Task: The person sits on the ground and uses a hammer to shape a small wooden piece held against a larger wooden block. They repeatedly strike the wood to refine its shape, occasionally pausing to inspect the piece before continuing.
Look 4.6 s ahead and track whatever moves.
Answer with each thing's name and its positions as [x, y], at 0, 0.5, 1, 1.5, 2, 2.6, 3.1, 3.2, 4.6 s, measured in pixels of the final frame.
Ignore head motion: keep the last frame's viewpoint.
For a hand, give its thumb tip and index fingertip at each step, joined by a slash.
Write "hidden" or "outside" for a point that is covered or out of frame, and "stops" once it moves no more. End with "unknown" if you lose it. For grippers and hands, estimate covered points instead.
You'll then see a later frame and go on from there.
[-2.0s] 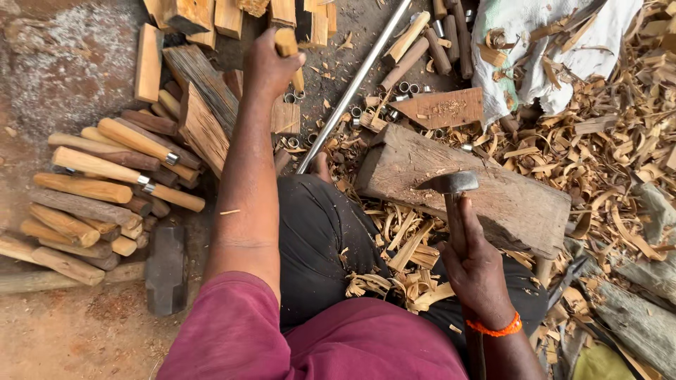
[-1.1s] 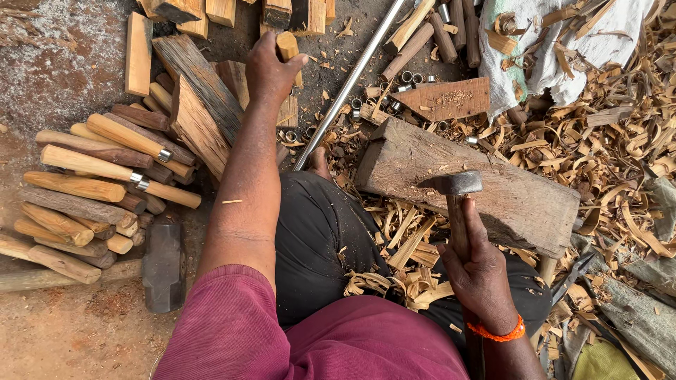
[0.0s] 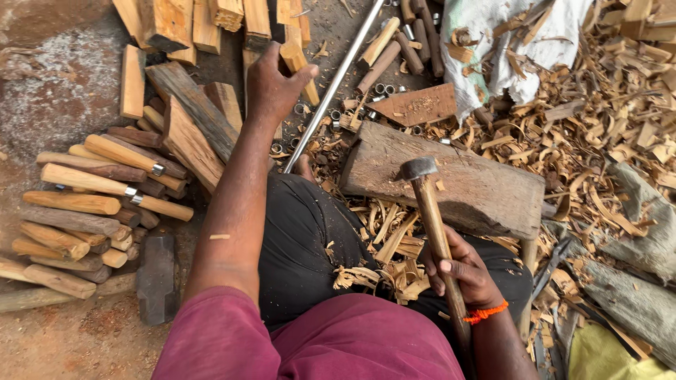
small wooden handle blank: [300, 72] [337, 99] [410, 125] [408, 136] [411, 142] [410, 138] [412, 134] [413, 135] [406, 129]
adze hammer with wooden handle: [431, 213] [452, 217] [461, 208] [540, 193] [513, 182] [490, 173] [464, 182] [483, 178] [488, 180]
left hand: [313, 69]/[290, 58] [355, 78]/[343, 65] [403, 88]/[425, 104] [417, 98]/[427, 120] [427, 106]/[431, 126] [423, 102]/[427, 122] [423, 95]/[428, 113] [423, 96]/[429, 114] [412, 86]/[421, 103]
right hand: [442, 264]/[423, 221] [444, 262]/[477, 218] [453, 247]/[474, 197] [493, 233]/[571, 163] [479, 223]/[535, 149] [469, 215]/[506, 144] [449, 221]/[463, 156] [465, 220]/[491, 154] [465, 219]/[498, 156]

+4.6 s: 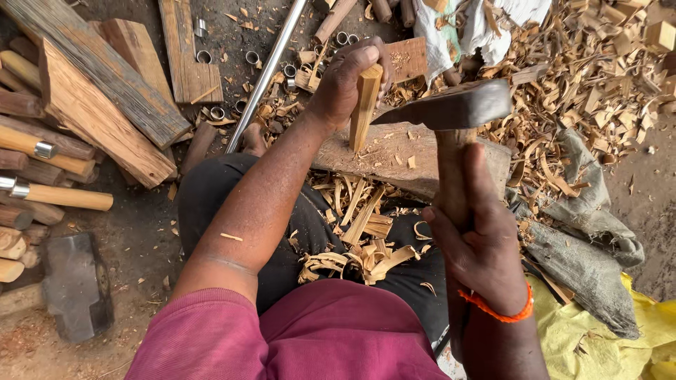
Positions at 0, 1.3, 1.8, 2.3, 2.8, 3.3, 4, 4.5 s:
adze hammer with wooden handle: [456, 175] [463, 162] [469, 164] [464, 167] [437, 172] [445, 171] [407, 177] [393, 177]
left hand: [372, 55]/[381, 76] [381, 70]/[384, 94] [382, 71]/[385, 93] [381, 72]/[382, 95] [378, 65]/[385, 88] [377, 64]/[383, 86] [366, 53]/[377, 76] [362, 46]/[375, 75]
right hand: [429, 216]/[470, 151] [463, 206]/[536, 123] [451, 209]/[516, 130] [441, 212]/[490, 137] [420, 216]/[450, 149] [423, 213]/[458, 150] [408, 220]/[437, 162] [391, 219]/[410, 158]

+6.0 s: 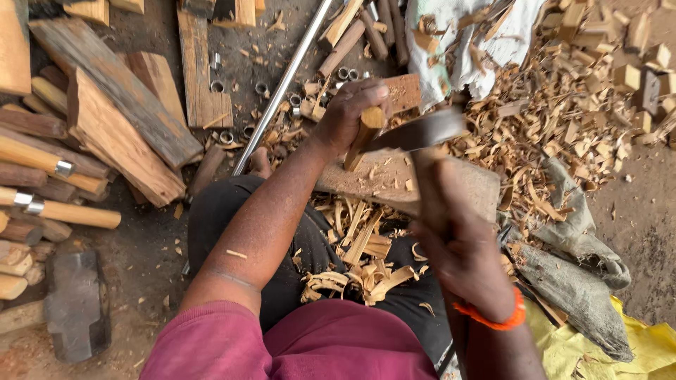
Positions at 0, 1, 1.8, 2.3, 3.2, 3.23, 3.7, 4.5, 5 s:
adze hammer with wooden handle: [432, 189] [469, 191] [411, 191] [404, 193] [451, 193] [463, 196] [477, 194] [434, 188] [476, 188]
left hand: [380, 92]/[381, 109] [378, 91]/[379, 110] [374, 86]/[377, 105] [371, 80]/[378, 101] [375, 96]/[381, 113] [376, 97]/[380, 114] [378, 96]/[377, 115] [371, 89]/[377, 111] [378, 96]/[379, 117]
right hand: [416, 229]/[447, 160] [438, 222]/[494, 150] [403, 223]/[426, 160] [410, 220]/[429, 159] [429, 228]/[464, 166] [435, 232]/[477, 169] [440, 231]/[481, 157] [415, 228]/[440, 165] [443, 226]/[505, 149]

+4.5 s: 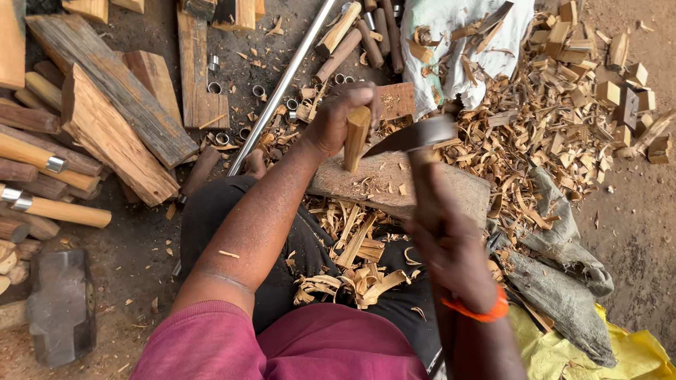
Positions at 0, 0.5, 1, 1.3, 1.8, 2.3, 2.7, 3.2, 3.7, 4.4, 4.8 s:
adze hammer with wooden handle: [428, 190] [469, 189] [449, 191] [425, 181] [398, 189] [406, 190] [393, 197] [391, 200] [398, 201] [473, 197] [399, 191]
left hand: [368, 93]/[373, 115] [374, 100]/[375, 121] [374, 98]/[374, 118] [372, 95]/[375, 114] [372, 94]/[376, 114] [370, 89]/[372, 107] [369, 89]/[372, 108] [364, 84]/[368, 102] [361, 77]/[369, 98] [367, 93]/[372, 117] [369, 100]/[372, 114]
right hand: [408, 230]/[434, 168] [437, 227]/[497, 152] [427, 230]/[468, 166] [412, 216]/[442, 147] [393, 223]/[407, 164] [402, 221]/[427, 150] [394, 227]/[409, 170] [387, 236]/[406, 178] [388, 233]/[404, 177] [444, 236]/[492, 168] [394, 227]/[412, 161]

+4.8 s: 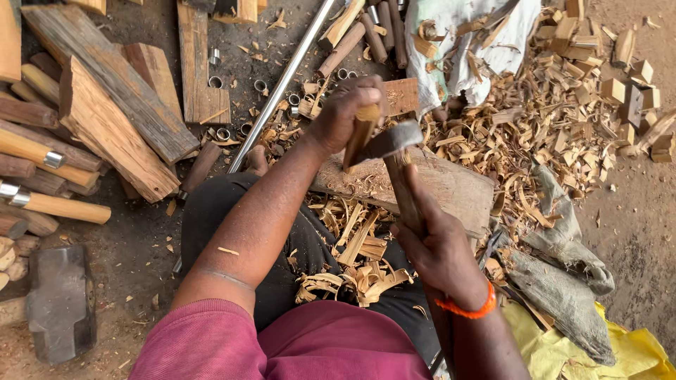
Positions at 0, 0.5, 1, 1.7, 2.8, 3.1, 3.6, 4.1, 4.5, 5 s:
adze hammer with wooden handle: [405, 189] [424, 186] [415, 189] [427, 201] [410, 197] [404, 196] [456, 187] [433, 188] [421, 183] [415, 185]
left hand: [374, 95]/[377, 109] [373, 90]/[376, 104] [370, 88]/[371, 102] [373, 91]/[370, 101] [393, 82]/[363, 82] [386, 102]/[372, 95] [372, 91]/[372, 102] [376, 94]/[372, 104] [374, 90]/[372, 99] [371, 85]/[370, 97]
right hand: [399, 225]/[418, 159] [419, 221]/[451, 154] [404, 227]/[425, 167] [412, 237]/[436, 179] [396, 230]/[417, 170] [395, 233]/[415, 177] [429, 228]/[469, 158] [411, 232]/[438, 169] [405, 222]/[429, 155] [402, 225]/[429, 164]

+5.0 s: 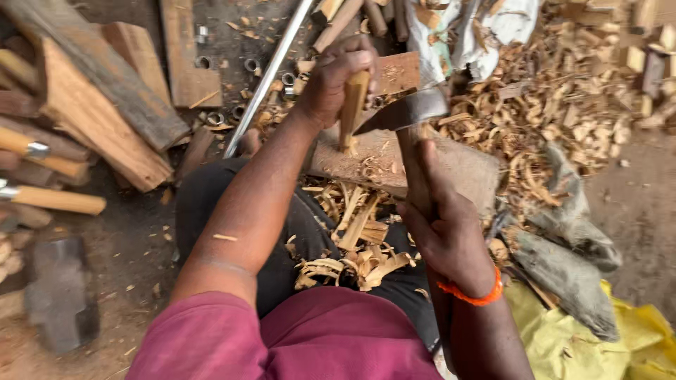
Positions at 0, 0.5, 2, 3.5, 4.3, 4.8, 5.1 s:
adze hammer with wooden handle: [416, 166] [429, 171] [406, 180] [442, 169] [452, 174] [442, 174] [401, 178]
left hand: [368, 58]/[367, 72] [377, 63]/[369, 73] [356, 29]/[369, 66] [377, 71]/[370, 84] [369, 70]/[365, 80] [360, 63]/[361, 77] [368, 65]/[366, 80]
right hand: [403, 208]/[430, 143] [410, 214]/[441, 149] [399, 216]/[420, 159] [420, 211]/[455, 143] [426, 217]/[472, 151] [414, 217]/[437, 147] [393, 213]/[409, 152]

